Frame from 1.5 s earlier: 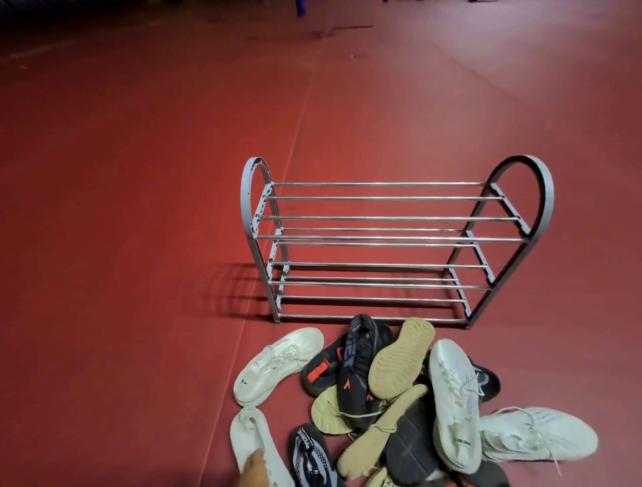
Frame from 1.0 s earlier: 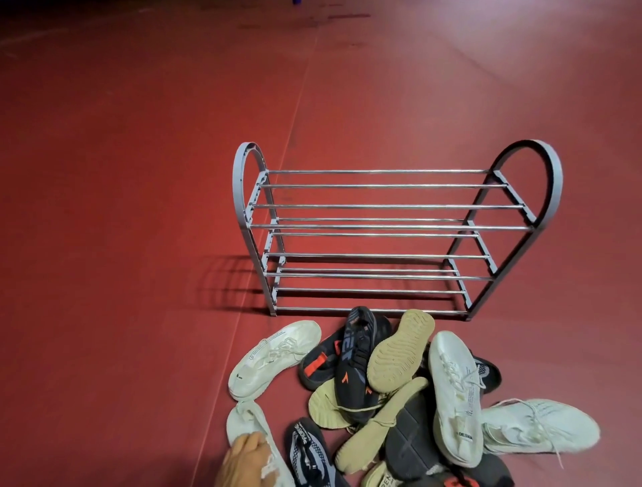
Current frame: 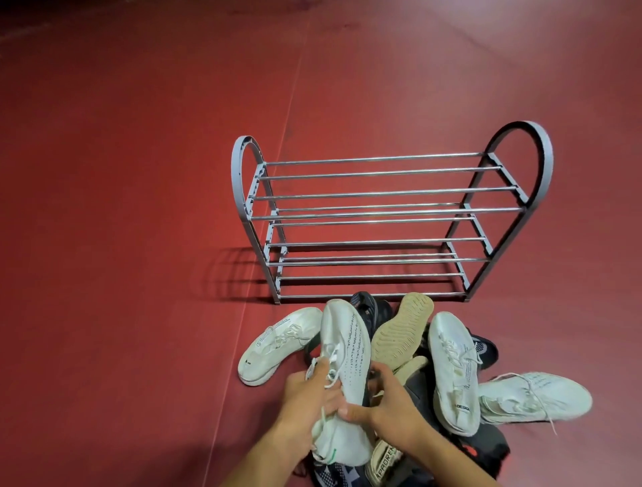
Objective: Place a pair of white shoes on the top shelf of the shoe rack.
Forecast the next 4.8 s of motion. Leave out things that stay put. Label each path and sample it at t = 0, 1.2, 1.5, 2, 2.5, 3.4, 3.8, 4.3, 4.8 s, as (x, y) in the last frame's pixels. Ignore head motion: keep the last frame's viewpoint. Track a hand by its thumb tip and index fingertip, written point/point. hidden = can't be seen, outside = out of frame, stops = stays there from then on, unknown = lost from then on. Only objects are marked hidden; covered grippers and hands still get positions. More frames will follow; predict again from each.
white sneaker with green label: (342, 377) (404, 403) (402, 408) (402, 421) (378, 424) (371, 423) (366, 410) (363, 362) (360, 373)
white sneaker with black label: (454, 373) (454, 373) (454, 373) (454, 373) (454, 373) (454, 373) (448, 385) (418, 358) (412, 378)
black and grey mesh sneaker: (339, 476) (336, 471) (336, 471) (293, 473) (276, 480) stops
left hand: (333, 360)/(345, 379) (336, 468)/(309, 428) (331, 477)/(329, 431) (299, 484)/(284, 457) (371, 437)/(359, 430) (367, 437)/(365, 421) (362, 427)/(360, 412) (353, 375)/(359, 361) (351, 390)/(354, 375)
right hand: (343, 416)/(359, 372) (418, 436)/(418, 405) (425, 446)/(417, 408) (425, 461)/(416, 422) (393, 455)/(389, 423) (467, 391)/(493, 395) (465, 419)/(468, 425) (440, 393)/(447, 399) (434, 416)/(439, 416)

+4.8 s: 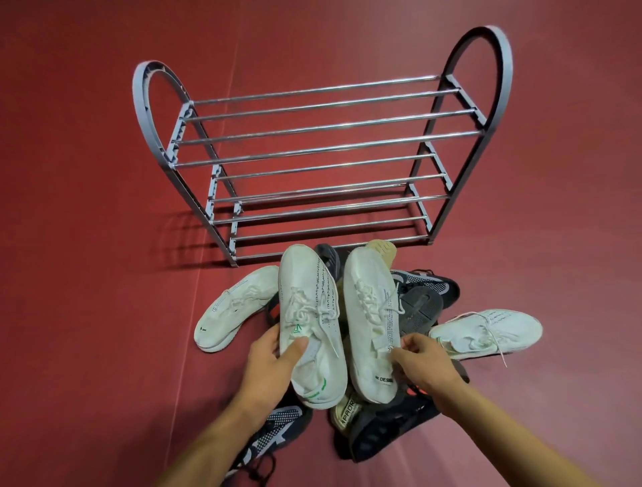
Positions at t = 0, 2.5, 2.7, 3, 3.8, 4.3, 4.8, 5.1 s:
white sneaker with green label: (312, 324) hidden hidden hidden (329, 123) (263, 113) (265, 120) (266, 117)
white sneaker with black label: (372, 323) hidden hidden hidden (211, 121) stops

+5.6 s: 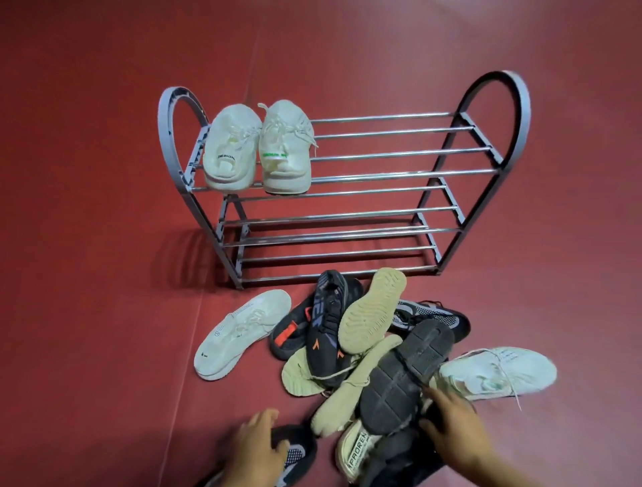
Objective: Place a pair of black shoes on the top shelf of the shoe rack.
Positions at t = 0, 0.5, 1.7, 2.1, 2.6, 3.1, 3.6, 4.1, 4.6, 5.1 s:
black sneaker with orange ticks: (405, 377) (405, 377) (406, 374) (406, 345) (392, 372) (387, 390) (392, 405) (389, 414) (343, 413) (262, 439)
left hand: (285, 448)/(279, 422) (325, 440)/(306, 394) outside/(274, 464) outside/(296, 439) (365, 401)/(356, 380) (379, 410)/(374, 387) (321, 374)/(306, 364) (330, 371)/(318, 375) (337, 424)/(333, 413) (262, 443)/(263, 439)
right hand: (424, 432)/(421, 403) (394, 406)/(411, 383) (420, 414)/(401, 384) (424, 322)/(420, 310) (409, 331)/(396, 335) (371, 393)/(382, 347) (377, 408)/(378, 385) (375, 421)/(376, 391) (341, 423)/(331, 396) (343, 375)/(330, 358)

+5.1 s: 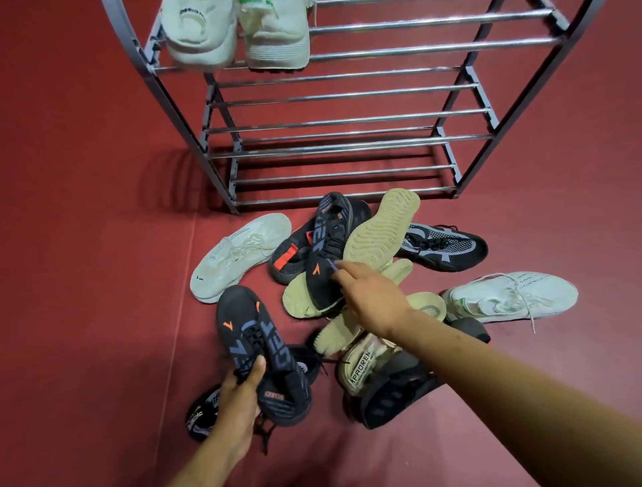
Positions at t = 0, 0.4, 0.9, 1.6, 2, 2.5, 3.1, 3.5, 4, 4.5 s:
black sneaker with orange ticks: (263, 353) (261, 355) (262, 358) (264, 363) (266, 337) (298, 273) (323, 296) (340, 225) (401, 79) (389, 37)
black sneaker with orange ticks: (328, 249) (321, 244) (316, 241) (309, 256) (320, 226) (360, 248) (382, 305) (419, 220) (504, 15) outside
left hand: (267, 360)/(268, 357) (264, 364)/(264, 358) (264, 367)/(264, 359) (266, 369)/(264, 364) (270, 344)/(267, 336) (298, 292)/(294, 281) (321, 305)/(320, 294) (332, 213)/(341, 212) (401, 60)/(399, 66) (376, 3)/(390, 32)
right hand: (352, 295)/(338, 279) (330, 306)/(301, 268) (310, 294)/(302, 282) (314, 257)/(308, 255) (355, 222)/(351, 199) (377, 182)/(369, 197) (386, 259)/(376, 255) (432, 241)/(401, 190) outside outside

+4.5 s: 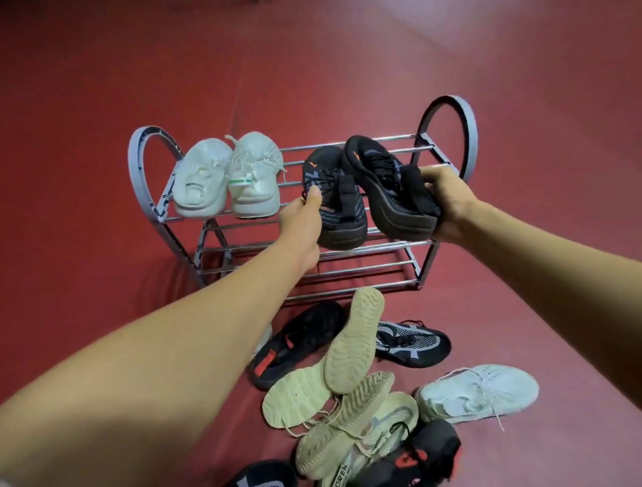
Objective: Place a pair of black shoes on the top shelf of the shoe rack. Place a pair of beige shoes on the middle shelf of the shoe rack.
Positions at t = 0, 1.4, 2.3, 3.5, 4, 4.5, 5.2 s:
black sneaker with orange ticks: (334, 197) (316, 176) (323, 177) stops
black sneaker with orange ticks: (391, 187) (374, 171) (376, 177) stops
beige sneaker with lime stripe: (354, 339) (354, 339) (354, 339) (350, 342) (351, 335) (370, 353) (351, 389)
beige sneaker with grey and pink trim: (300, 395) (300, 395) (300, 395) (302, 391) (312, 385) (279, 400) (299, 381)
left hand: (318, 188)/(329, 203) (331, 215)/(327, 211) (279, 313)/(288, 313) (294, 420)/(258, 404) (304, 420)/(290, 402) (264, 395)/(265, 367) (291, 361)/(276, 363)
right hand: (404, 182)/(387, 183) (392, 188)/(386, 187) (362, 295)/(356, 303) (338, 366)/(350, 370) (355, 331)/(368, 334) (399, 349)/(377, 319) (368, 377)/(365, 363)

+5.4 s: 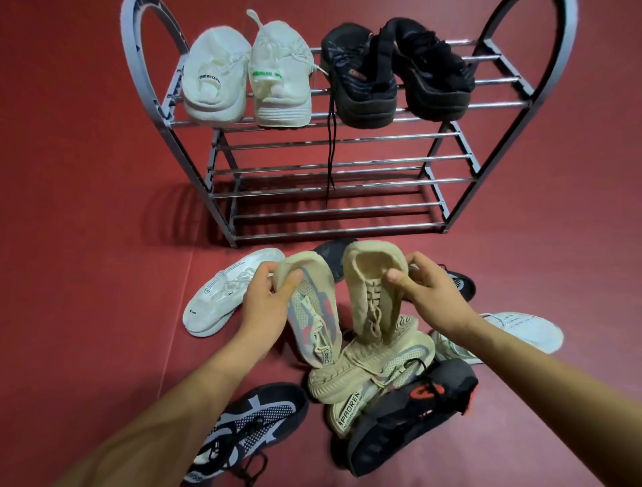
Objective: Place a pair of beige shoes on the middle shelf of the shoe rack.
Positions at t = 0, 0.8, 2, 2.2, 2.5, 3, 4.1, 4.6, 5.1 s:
beige sneaker with lime stripe: (375, 289) (390, 334) (431, 335) stops
beige sneaker with grey and pink trim: (311, 309) (295, 316) (264, 326) (260, 332) (260, 336) (259, 339) (259, 340) (268, 339) (273, 338)
beige sneaker with grey and pink trim: (382, 384) (382, 384) (382, 384) (382, 384) (369, 390) (381, 388) (319, 321) (331, 345) (352, 361)
black sneaker with red tabs: (412, 416) (412, 416) (412, 416) (412, 416) (414, 426) (436, 477) stops
left hand: (302, 270)/(292, 278) (268, 266)/(264, 275) (226, 289)/(230, 299) (220, 300)/(220, 311) (219, 306)/(216, 315) (217, 310)/(218, 318) (220, 310)/(227, 319) (251, 317)/(250, 315) (267, 332)/(264, 326)
right hand: (386, 272)/(393, 278) (400, 276)/(392, 303) (360, 352)/(350, 317) (386, 377)/(346, 360) (381, 397)/(378, 396) (352, 426)/(359, 406) (363, 385)/(350, 387) (343, 346)/(346, 353) (357, 357)/(371, 359)

